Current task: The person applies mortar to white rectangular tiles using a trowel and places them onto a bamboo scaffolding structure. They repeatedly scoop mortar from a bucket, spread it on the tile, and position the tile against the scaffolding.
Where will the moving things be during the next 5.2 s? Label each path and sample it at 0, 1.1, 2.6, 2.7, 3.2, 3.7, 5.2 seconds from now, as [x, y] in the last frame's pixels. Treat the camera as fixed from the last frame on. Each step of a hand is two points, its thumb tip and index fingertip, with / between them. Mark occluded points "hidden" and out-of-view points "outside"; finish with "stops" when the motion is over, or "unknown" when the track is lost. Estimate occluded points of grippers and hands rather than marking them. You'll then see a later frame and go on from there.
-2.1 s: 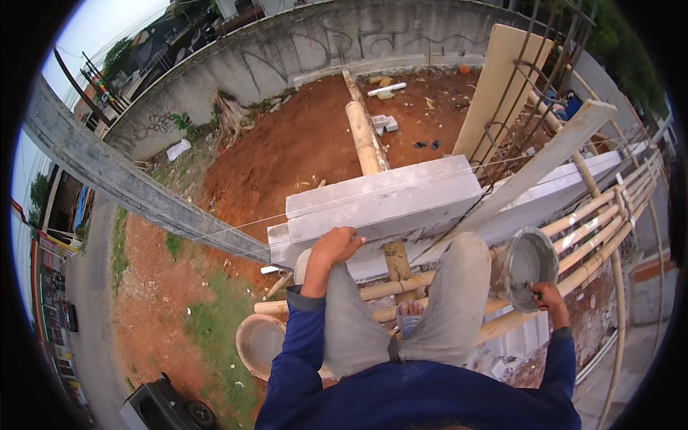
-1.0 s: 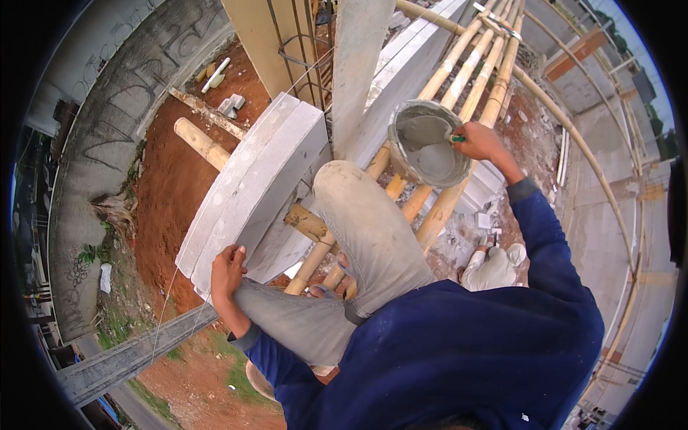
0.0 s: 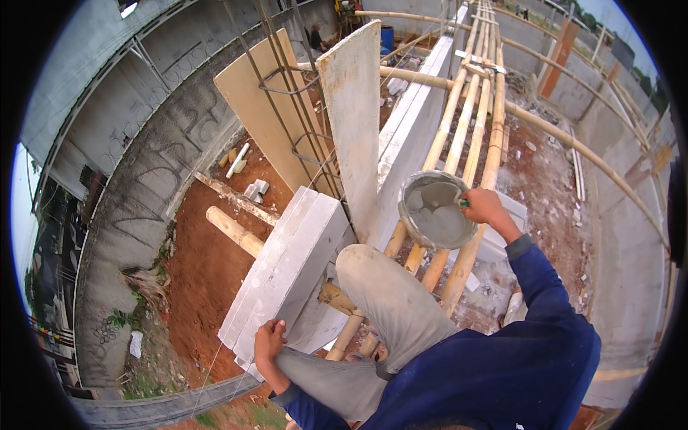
small trowel with green handle: [450, 200] [458, 219] [449, 246] [447, 246] hidden hidden [453, 252]
left hand: [282, 323]/[280, 323] [280, 325]/[277, 326] [285, 320]/[281, 322] [287, 319]/[284, 323] [249, 405]/[247, 394] outside [286, 420]/[291, 415]
right hand: [465, 208]/[469, 206] [460, 229]/[464, 224] [466, 250]/[472, 239] [466, 243]/[472, 234] [269, 357]/[270, 352] outside outside

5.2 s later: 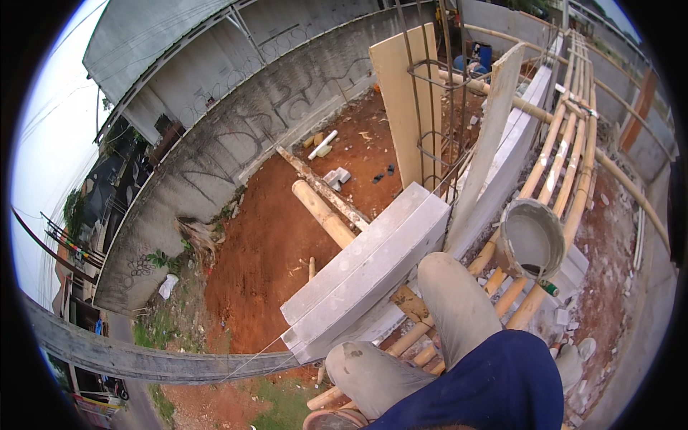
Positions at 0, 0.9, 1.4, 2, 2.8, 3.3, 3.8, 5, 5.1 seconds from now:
left hand: [308, 408]/[315, 403] [249, 410]/[255, 400] [267, 259]/[278, 255] [279, 261]/[274, 248] outside/[339, 423] [230, 401]/[228, 377] [339, 212]/[349, 211] outside outside
right hand: outside [223, 397]/[230, 382] [263, 244]/[282, 248] [319, 205]/[309, 198] [340, 413]/[340, 417] [229, 378]/[242, 377] [334, 194]/[345, 207] outside outside

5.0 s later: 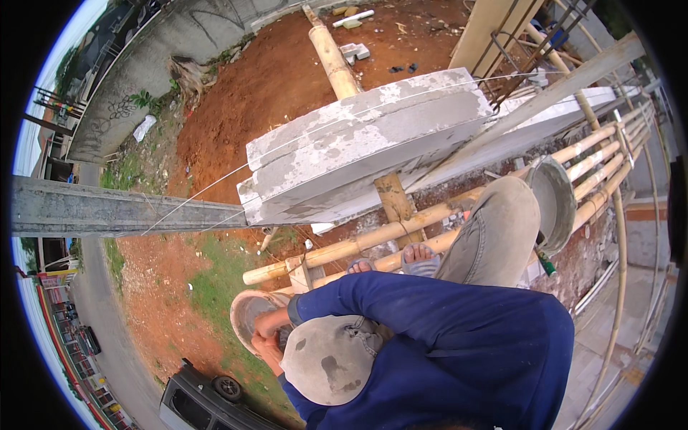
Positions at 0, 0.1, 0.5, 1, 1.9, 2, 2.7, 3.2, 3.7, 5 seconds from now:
left hand: [251, 331]/[260, 321] [261, 328]/[264, 318] [206, 321]/[212, 319] [292, 66]/[296, 84] [151, 273]/[172, 254] [204, 300]/[214, 289] [223, 296]/[225, 287] [162, 211]/[176, 190] [228, 251]/[226, 244] [339, 177]/[333, 171]
right hand: [262, 331]/[267, 333] [263, 321]/[267, 320] [229, 299]/[239, 299] [293, 64]/[297, 79] [226, 225]/[234, 225] [250, 301]/[251, 298] [213, 291]/[225, 288] [184, 215]/[184, 209] [322, 223]/[317, 212] [370, 178]/[359, 168]

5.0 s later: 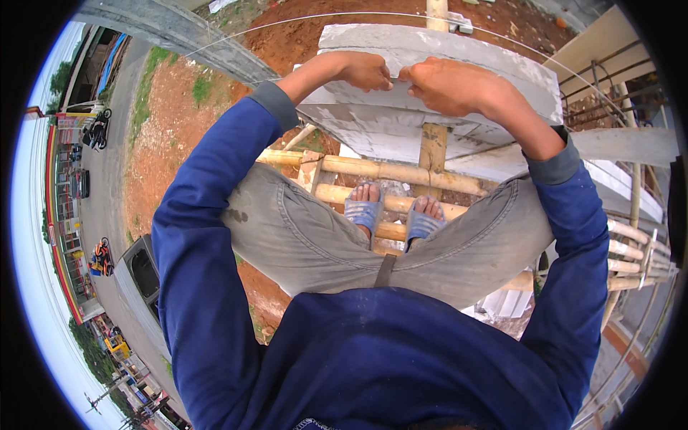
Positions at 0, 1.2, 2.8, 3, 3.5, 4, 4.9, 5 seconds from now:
left hand: [389, 87]/[385, 84] [387, 79]/[392, 71] [412, 83]/[409, 72] [413, 75]/[410, 62] [408, 76]/[408, 63] [419, 71]/[436, 56] [400, 100]/[399, 85] [402, 96]/[401, 80]
right hand: [419, 92]/[413, 82] [389, 60]/[386, 59] [486, 89]/[487, 93] [477, 81]/[470, 72] [476, 81]/[467, 74] [437, 94]/[422, 81] [437, 74]/[432, 64] [433, 74]/[428, 64]

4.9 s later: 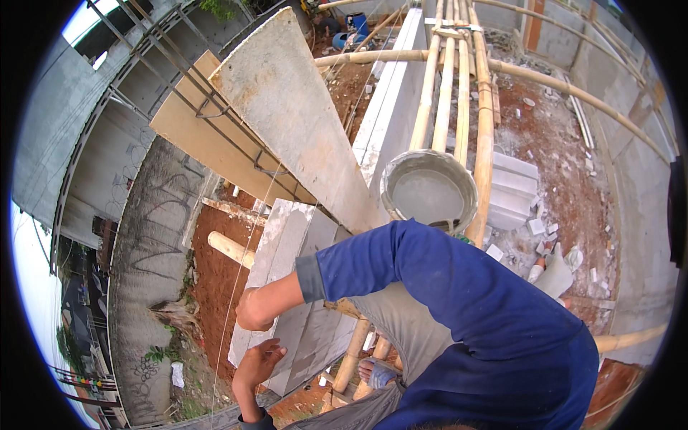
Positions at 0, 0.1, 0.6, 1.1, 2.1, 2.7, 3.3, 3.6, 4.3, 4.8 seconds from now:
right hand: [268, 321]/[263, 318] [268, 324]/[263, 321] [252, 331]/[248, 324] [256, 330]/[250, 327] [265, 329]/[258, 325] stops

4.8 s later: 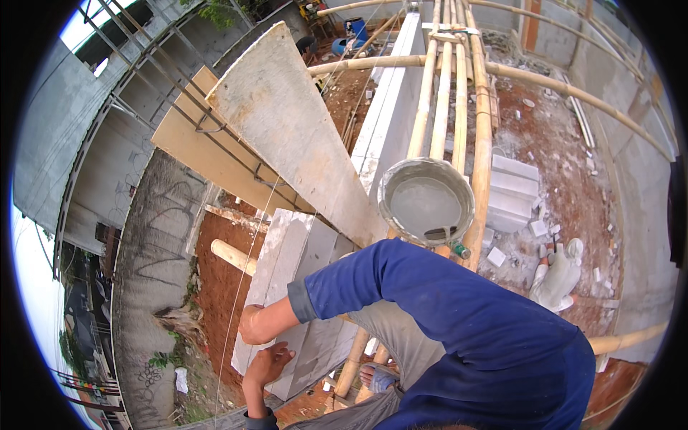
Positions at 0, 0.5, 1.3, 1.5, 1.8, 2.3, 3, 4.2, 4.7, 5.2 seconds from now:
left hand: [293, 354]/[285, 347] [293, 354]/[286, 347] [292, 355]/[286, 348] [290, 354]/[286, 345] [294, 355]/[292, 345] [290, 358]/[289, 350] [289, 357]/[288, 348] [294, 355]/[289, 348] [305, 349]/[297, 340] [320, 346]/[312, 336]
right hand: [269, 335]/[261, 332] [270, 335]/[262, 332] [269, 335]/[261, 333] [263, 334]/[258, 331] [246, 335]/[247, 326] [242, 344]/[241, 335] [251, 343]/[247, 336] [269, 336]/[261, 334] [271, 328]/[272, 326] [276, 312]/[277, 311]

